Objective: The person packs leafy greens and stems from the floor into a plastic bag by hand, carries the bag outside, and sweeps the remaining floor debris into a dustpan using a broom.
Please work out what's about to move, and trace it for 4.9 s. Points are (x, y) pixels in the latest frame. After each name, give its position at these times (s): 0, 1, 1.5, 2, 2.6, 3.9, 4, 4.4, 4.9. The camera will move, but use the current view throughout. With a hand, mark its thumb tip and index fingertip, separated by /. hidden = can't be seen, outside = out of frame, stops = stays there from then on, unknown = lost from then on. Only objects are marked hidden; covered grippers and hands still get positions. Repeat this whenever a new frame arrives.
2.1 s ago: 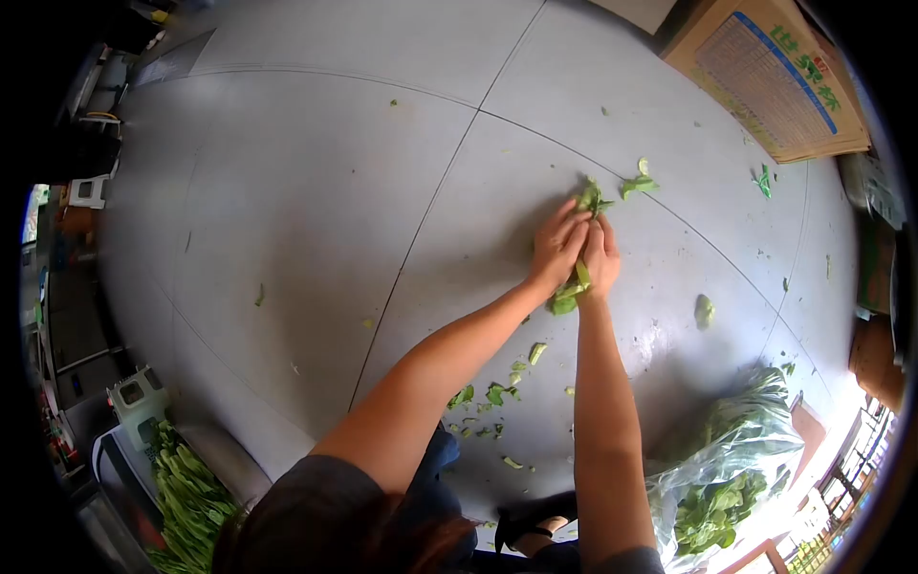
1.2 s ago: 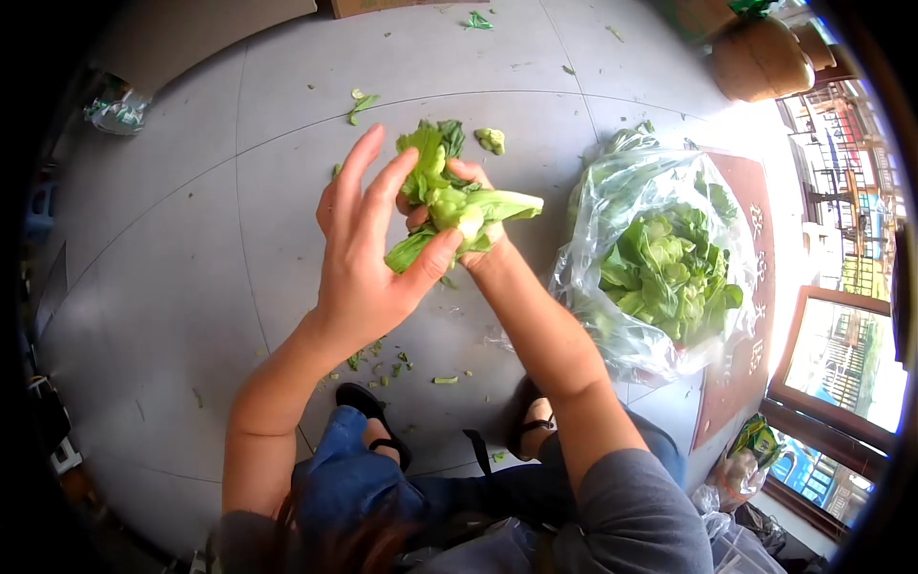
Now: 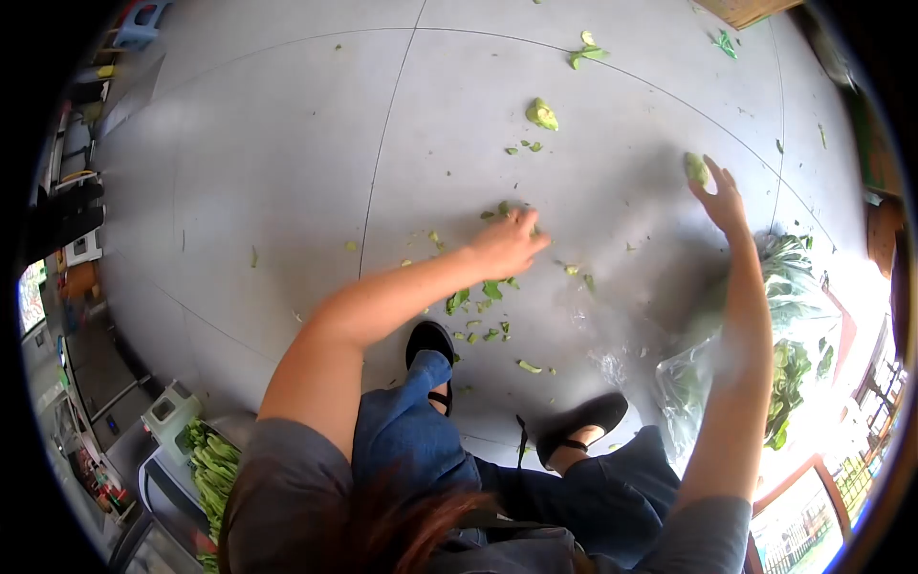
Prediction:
clear plastic bag of greens: (767, 359) (767, 359) (767, 359) (750, 372) (763, 405) (787, 401) (791, 411) (799, 435) (782, 412)
pale green oval vegetable stub: (696, 169) (698, 268) (686, 354) hidden hidden hidden hidden hidden hidden
pale green vegetable chunk: (542, 113) (541, 134) (659, 330) hidden hidden hidden hidden hidden hidden
small green leafy stem: (587, 55) (591, 101) hidden hidden hidden hidden hidden hidden hidden
left hand: (524, 251)/(535, 239) (555, 136)/(529, 125) (690, 309)/(675, 320) (739, 398)/(771, 352) (782, 386)/(788, 355) (768, 491)/(745, 516) (785, 514)/(759, 543) (769, 559)/(762, 565) outside
right hand: (692, 183)/(706, 156) (577, 133)/(571, 112) (665, 373)/(681, 345) (812, 413)/(805, 414) (840, 464)/(832, 467) (817, 482)/(814, 475) (741, 555)/(745, 548) outside (773, 509)/(777, 510)

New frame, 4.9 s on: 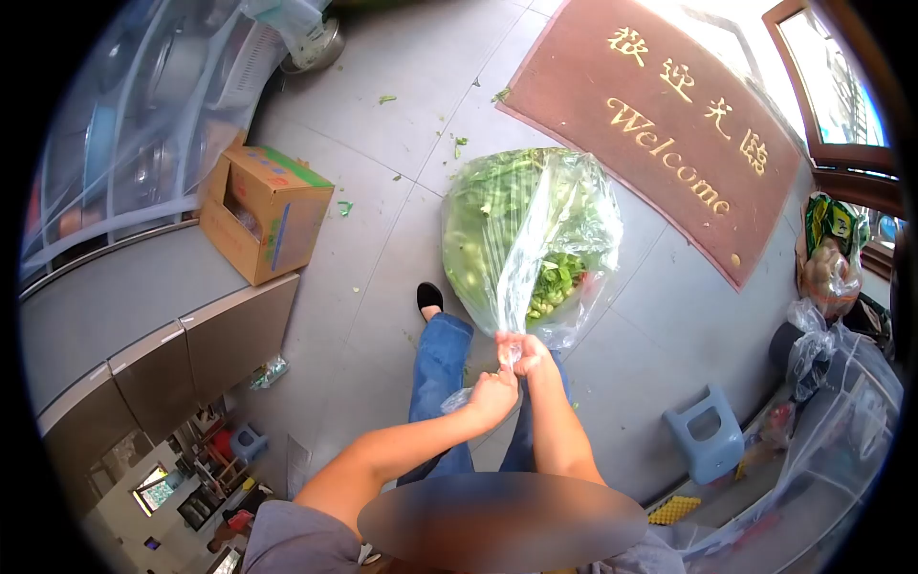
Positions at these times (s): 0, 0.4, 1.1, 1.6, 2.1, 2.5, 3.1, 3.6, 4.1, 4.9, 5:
clear plastic bag of greens: (531, 241) (535, 228) (616, 233) (680, 193) (745, 17) hidden hidden hidden hidden (830, 101) (834, 105)
left hand: (503, 391)/(503, 373) (334, 345)/(339, 341) (225, 86)/(231, 91) (248, 28)/(254, 33) unknown
right hand: (506, 332)/(499, 334) (568, 302)/(572, 309) (658, 311)/(670, 328) (769, 190)/(776, 192) unknown

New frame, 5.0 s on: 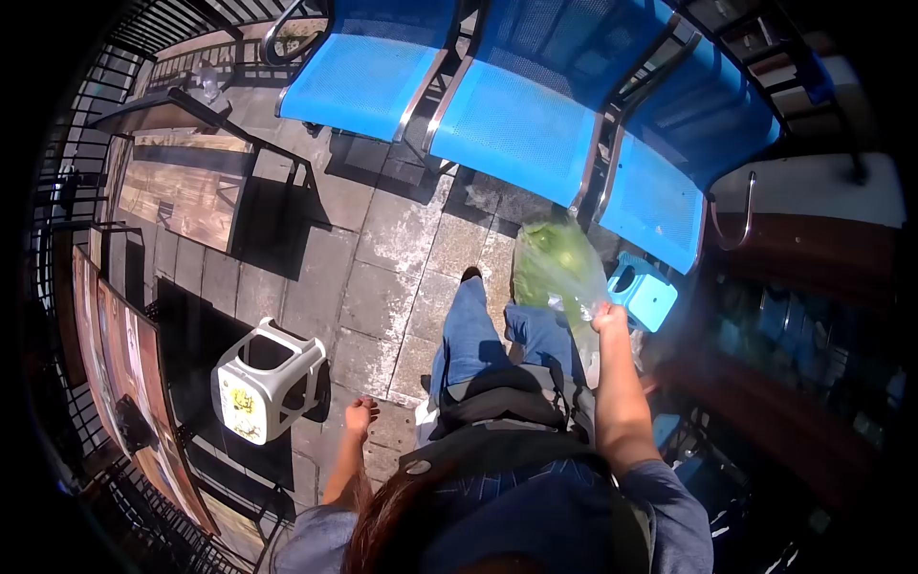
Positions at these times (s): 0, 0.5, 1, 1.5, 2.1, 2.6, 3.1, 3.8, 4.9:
clear plastic bag of greens: (559, 273) (607, 251) stops
left hand: (366, 397)/(370, 399) (378, 344)/(380, 347) (491, 232)/(487, 234) (565, 273)/(563, 268) (508, 449)/(504, 449) (495, 515)/(497, 505) outside outside outside
right hand: (604, 298)/(604, 293) (598, 269)/(590, 271) (609, 401)/(606, 405) (392, 440)/(375, 433) (322, 479)/(318, 473) (356, 547)/(354, 538) (369, 569)/(368, 565) outside outside

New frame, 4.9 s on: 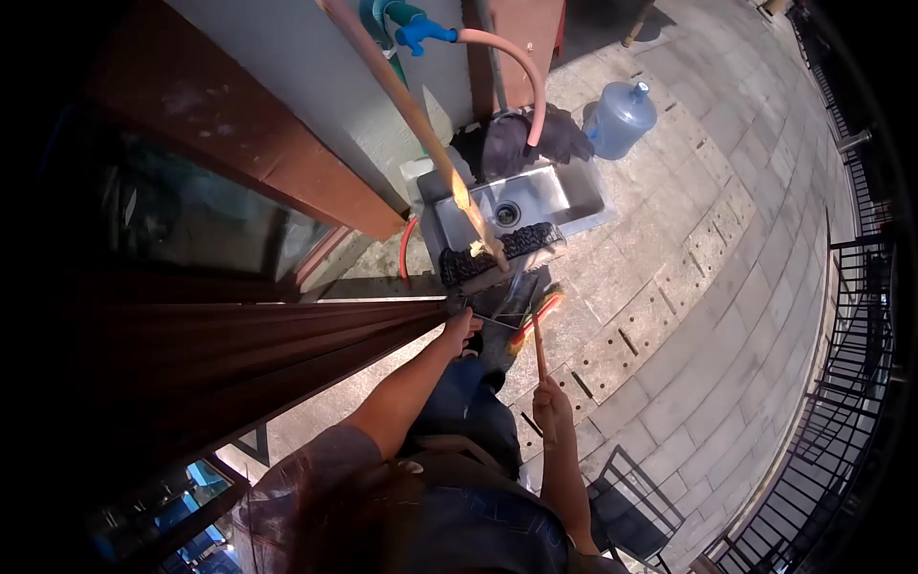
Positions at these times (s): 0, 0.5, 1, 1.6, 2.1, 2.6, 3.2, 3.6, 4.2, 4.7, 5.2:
red broom: (539, 352) (553, 374) (568, 388) (334, 398) (252, 368) (192, 314) (190, 237) (183, 253) (164, 209) (202, 195) (187, 157)
long-handled metal dustpan: (499, 304) (505, 301) (459, 366) (376, 459) (348, 491) (267, 444) (196, 418) (165, 385) (155, 317) (153, 265) (158, 245)
left hand: (473, 311)/(479, 323) (492, 355)/(495, 357) (443, 476)/(440, 483) (374, 534)/(375, 536) (288, 524)/(289, 529) (215, 484)/(214, 487) (143, 432)/(142, 433) (107, 395)/(107, 395) (96, 323)/(95, 324) (95, 275)/(95, 276) (97, 249)/(96, 250)
right hand: (542, 383)/(543, 374) (565, 442)/(569, 425) (597, 454)/(595, 449) (341, 490)/(348, 499) (252, 434)/(259, 430) (174, 374)/(177, 366) (151, 276)/(149, 281) (131, 279)/(136, 281) (119, 221)/(125, 220) (143, 217)/(149, 210) (128, 167)/(134, 167)

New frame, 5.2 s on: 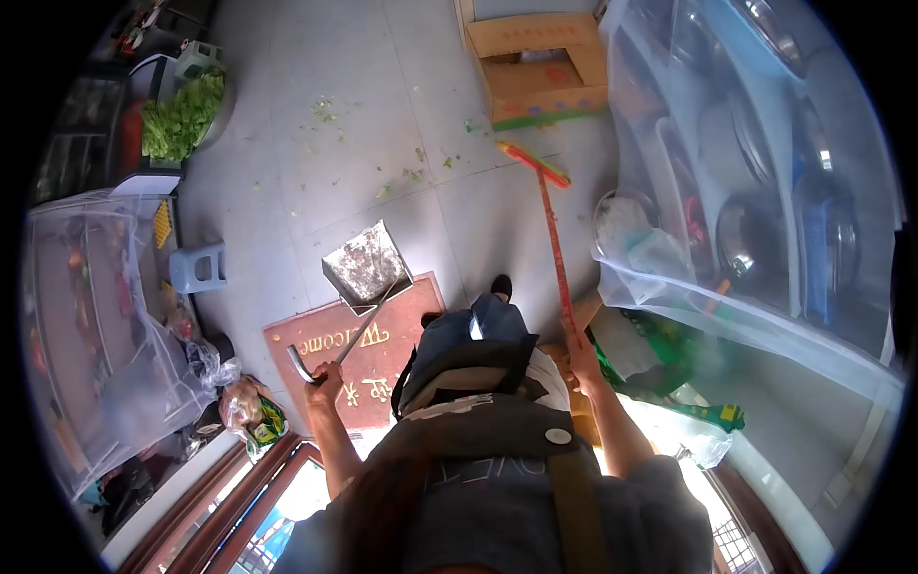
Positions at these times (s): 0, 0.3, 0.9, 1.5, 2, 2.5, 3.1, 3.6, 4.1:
red broom: (552, 237) (548, 242) (525, 202) (452, 222) (420, 164) (417, 105) (362, 81) (263, 207) (231, 349)
long-handled metal dustpan: (367, 267) (380, 277) (339, 309) (334, 325) (313, 267) (305, 241) (318, 286) (367, 360) (330, 388)
left hand: (319, 364)/(319, 368) (325, 360)/(328, 361) (324, 398)/(326, 398) (330, 399)/(330, 401) (312, 348)/(312, 354) (307, 328)/(306, 331) (350, 360)/(349, 363) (397, 380)/(396, 386) (370, 408)/(371, 413)
right hand: (571, 332)/(569, 323) (574, 311)/(565, 307) (587, 260)/(581, 243) (519, 275)/(517, 261) (486, 217)/(489, 217) (491, 136)/(495, 138) (427, 71)/(444, 79) (296, 186)/(302, 178) (234, 291)/(233, 292)

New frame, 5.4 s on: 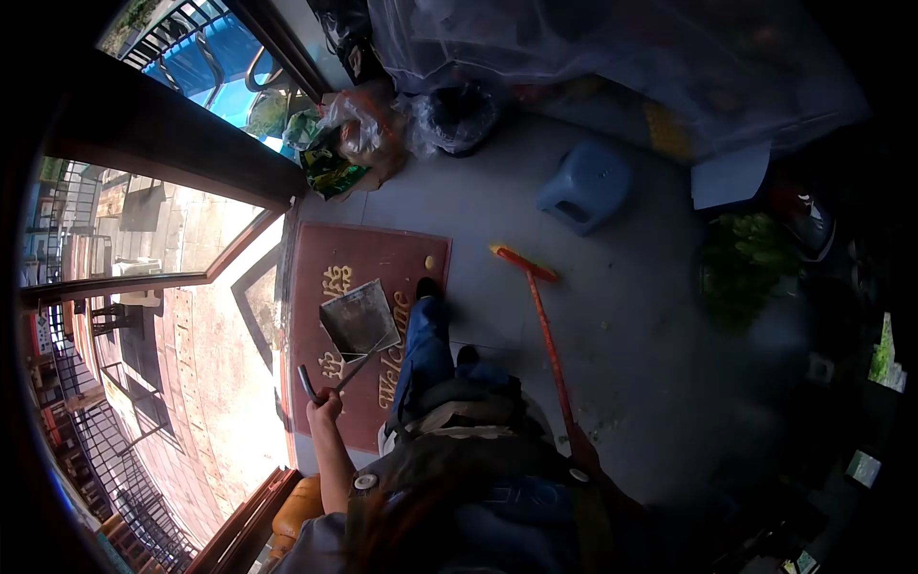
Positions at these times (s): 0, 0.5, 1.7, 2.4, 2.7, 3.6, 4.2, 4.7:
red broom: (546, 337) (568, 220) (592, 363) (565, 398) (611, 427) (623, 406) (540, 366) (595, 423)
long-handled metal dustpan: (360, 320) (382, 229) (409, 216) (423, 204) (473, 213) (612, 227) (631, 253) (627, 258)
left hand: (323, 387)/(325, 393) (325, 280)/(320, 279) (343, 235)/(339, 234) (354, 220)/(350, 219) (403, 200)/(396, 198) (573, 177)/(577, 175) (616, 176)/(619, 175) (630, 172)/(634, 170)
right hand: (568, 427)/(571, 416) (579, 305)/(570, 299) (585, 460)/(592, 440) (564, 476)/(571, 467) (601, 512)/(607, 501) (590, 475)/(593, 470) (480, 355)/(474, 360) (560, 398)/(553, 398)

